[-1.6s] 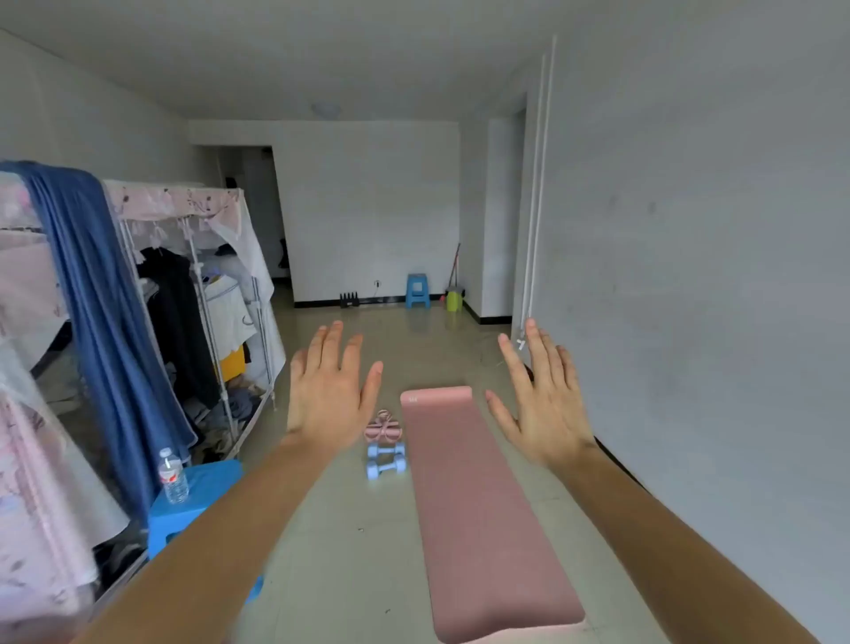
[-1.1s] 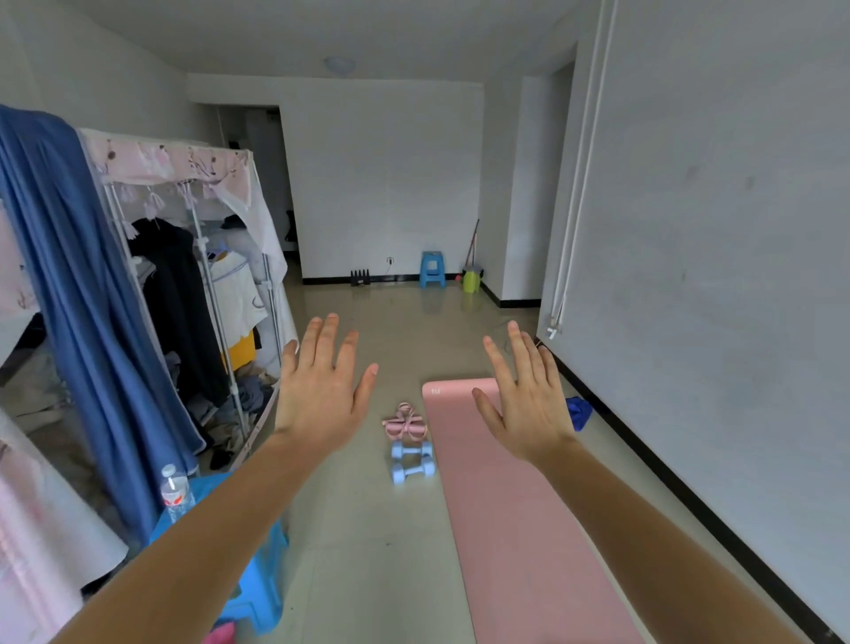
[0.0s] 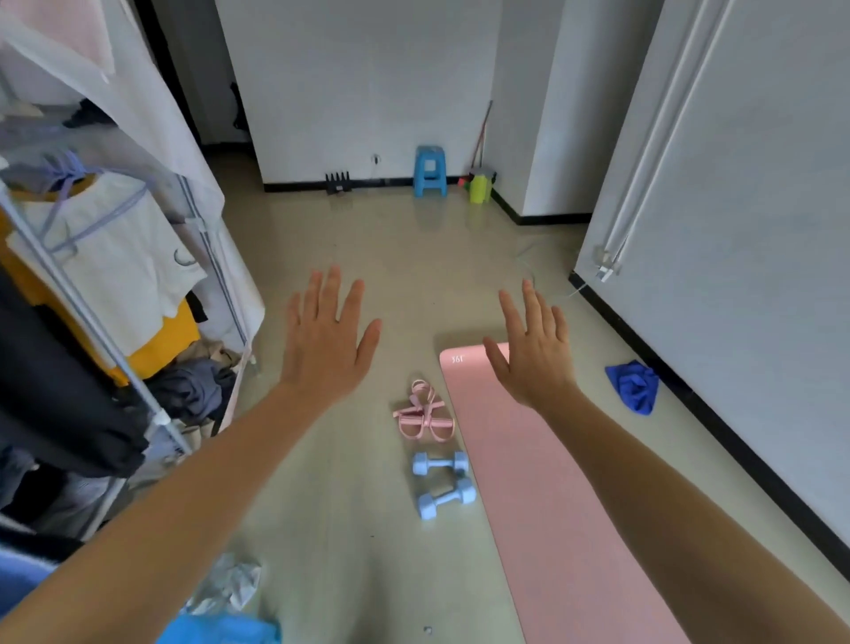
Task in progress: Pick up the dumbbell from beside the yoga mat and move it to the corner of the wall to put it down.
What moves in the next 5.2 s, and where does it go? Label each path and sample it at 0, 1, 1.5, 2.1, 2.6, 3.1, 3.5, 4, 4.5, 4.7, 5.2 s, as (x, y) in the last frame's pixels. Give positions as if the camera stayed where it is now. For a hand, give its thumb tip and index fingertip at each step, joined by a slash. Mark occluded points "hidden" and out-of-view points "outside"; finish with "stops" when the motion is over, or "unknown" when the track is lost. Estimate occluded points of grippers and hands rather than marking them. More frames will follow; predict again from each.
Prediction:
light blue dumbbell: (440, 463) (440, 463) (440, 463) (436, 457) (460, 373) (505, 302) (587, 415) outside hidden hidden hidden
light blue dumbbell: (446, 498) (446, 498) (446, 498) (450, 495) (495, 431) (515, 378) (555, 600) hidden hidden hidden hidden
left hand: (373, 320)/(352, 287) (467, 370)/(468, 364) (438, 457)/(442, 448) (441, 459)/(437, 458) (469, 378)/(467, 378) (524, 312)/(515, 309) (618, 443)/(601, 440) outside unknown
right hand: (489, 340)/(507, 296) (512, 395)/(534, 392) (447, 488)/(461, 498) (450, 489)/(451, 488) (497, 418)/(499, 421) (530, 363)/(517, 367) (590, 571)/(570, 582) unknown

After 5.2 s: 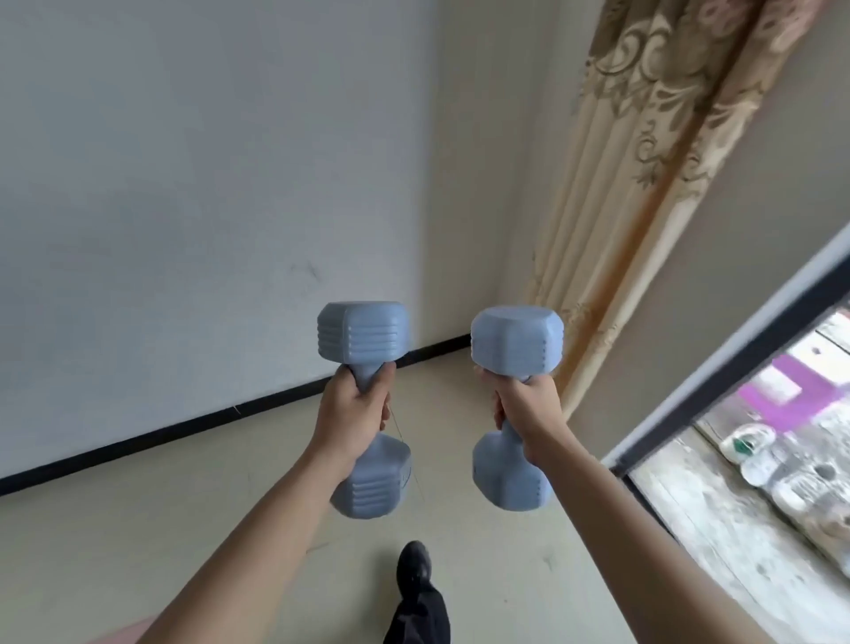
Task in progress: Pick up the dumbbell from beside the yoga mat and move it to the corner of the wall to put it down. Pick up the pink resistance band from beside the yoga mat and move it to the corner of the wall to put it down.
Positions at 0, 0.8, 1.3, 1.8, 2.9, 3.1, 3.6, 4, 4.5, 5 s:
light blue dumbbell: (368, 405) (405, 287) (395, 368) (398, 399) (408, 384) (408, 384) (408, 384) (408, 384) hidden hidden
light blue dumbbell: (514, 405) (467, 267) (442, 351) (432, 388) (426, 362) (426, 362) (426, 362) (426, 362) hidden hidden
left hand: (389, 362)/(382, 387) (409, 275)/(404, 275) (399, 358)/(395, 361) (402, 392)/(398, 395) (389, 333)/(377, 328) (373, 278)/(357, 271) (296, 185)/(258, 167) (198, 273)/(103, 267) unknown
right hand: (481, 371)/(503, 395) (449, 263)/(454, 264) (435, 352)/(434, 351) (425, 387)/(428, 388) (415, 324)/(419, 313) (397, 276)/(402, 261) (330, 169)/(324, 139) (245, 219)/(217, 167) outside unknown

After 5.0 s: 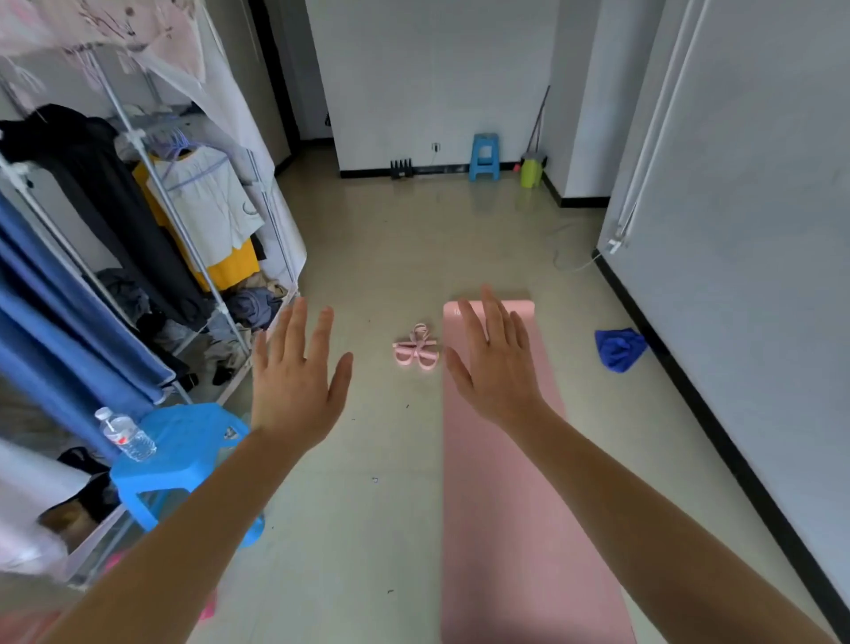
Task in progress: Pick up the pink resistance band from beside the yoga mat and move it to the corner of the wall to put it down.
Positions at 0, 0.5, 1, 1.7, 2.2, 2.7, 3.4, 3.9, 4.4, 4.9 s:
pink resistance band: (417, 348) (417, 348) (417, 348) (417, 348) (417, 348) (417, 348) (418, 347) (419, 319) (444, 207) (442, 177)
left hand: (344, 355)/(322, 313) (283, 252)/(276, 231) (354, 199)/(354, 185) (389, 178)/(393, 172) (409, 229)/(414, 228) (407, 326)/(412, 323) (405, 345)/(412, 338) (406, 315)/(411, 308) (424, 203)/(434, 194) (427, 177)/(438, 153)
right hand: (452, 346)/(466, 302) (359, 257)/(373, 231) (407, 212)/(422, 194) (423, 191)/(437, 181) (427, 239)/(442, 235) (417, 333)/(430, 333) (405, 353)/(425, 350) (418, 331)/(429, 322) (439, 225)/(454, 210) (426, 200)/(440, 176)

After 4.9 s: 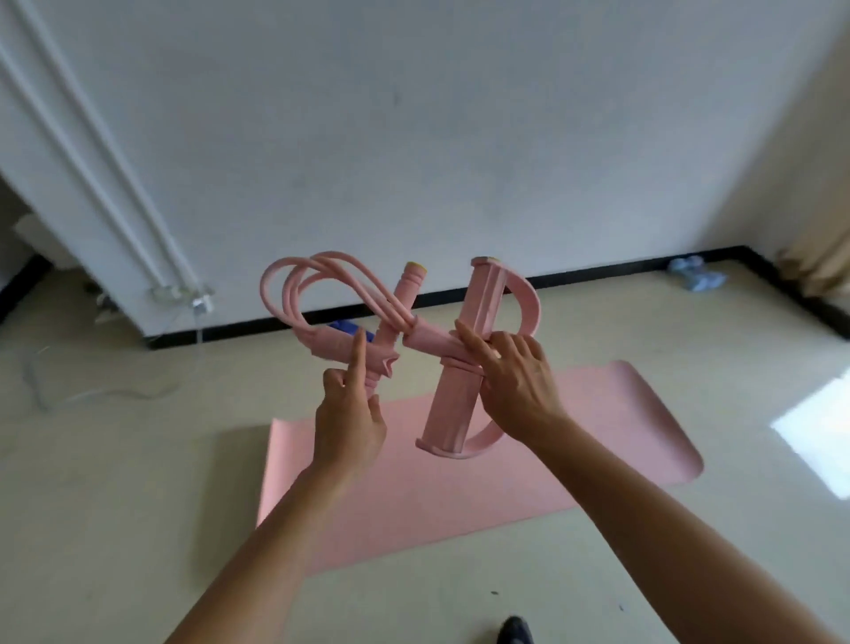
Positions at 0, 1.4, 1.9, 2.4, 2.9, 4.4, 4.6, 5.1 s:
pink resistance band: (412, 343) outside outside (815, 107) (770, 132) (657, 280) (664, 274) (664, 274)
left hand: (372, 393)/(354, 329) outside outside (805, 116)/(796, 109) (768, 136)/(756, 134) (659, 289)/(646, 284) (662, 259)/(650, 257) (707, 123)/(694, 117)
right hand: (492, 376)/(467, 321) outside outside (833, 116)/(832, 105) (786, 145)/(783, 129) (669, 285)/(663, 276) (676, 256)/(673, 250) (719, 133)/(722, 121)

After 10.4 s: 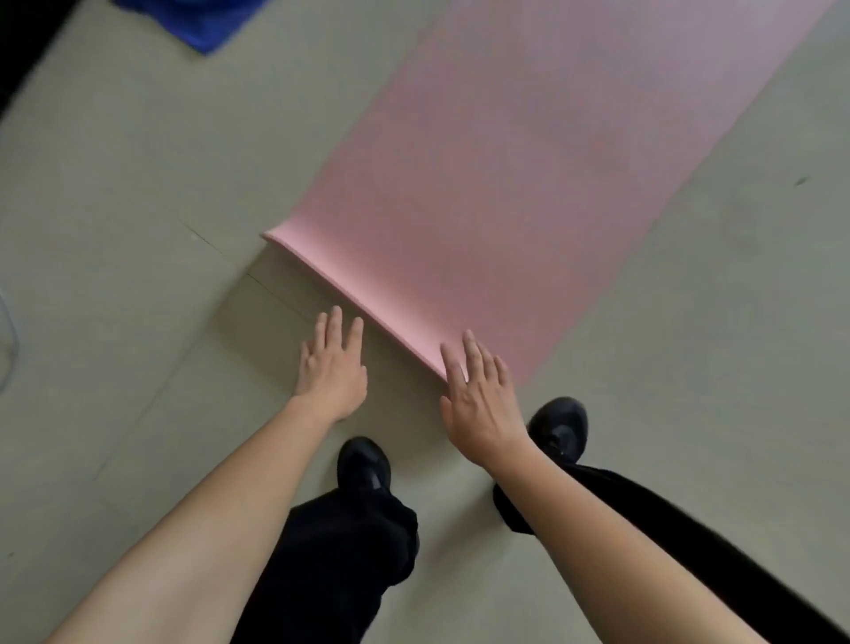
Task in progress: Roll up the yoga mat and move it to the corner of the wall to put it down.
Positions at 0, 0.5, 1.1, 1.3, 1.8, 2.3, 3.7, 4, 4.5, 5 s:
pink yoga mat: (531, 159) (478, 242) (477, 230) (483, 221) (475, 226) (489, 221) (493, 210) (498, 207) (488, 211) (488, 213)
left hand: (364, 358)/(352, 311) (427, 290)/(407, 264) (460, 253)/(429, 255) (471, 244)/(448, 238) (483, 222)/(459, 217) (489, 240)/(465, 230) (497, 230)/(483, 206) (521, 209)/(482, 203) (485, 226)/(469, 202) (506, 200)/(464, 192)
right hand: (446, 393)/(449, 340) (422, 353)/(458, 306) (462, 307)/(481, 298) (489, 278)/(505, 275) (483, 306)/(513, 259) (502, 288)/(541, 259) (516, 282)/(535, 244) (495, 297)/(550, 239) (515, 272)/(559, 216) (514, 293)/(564, 228)

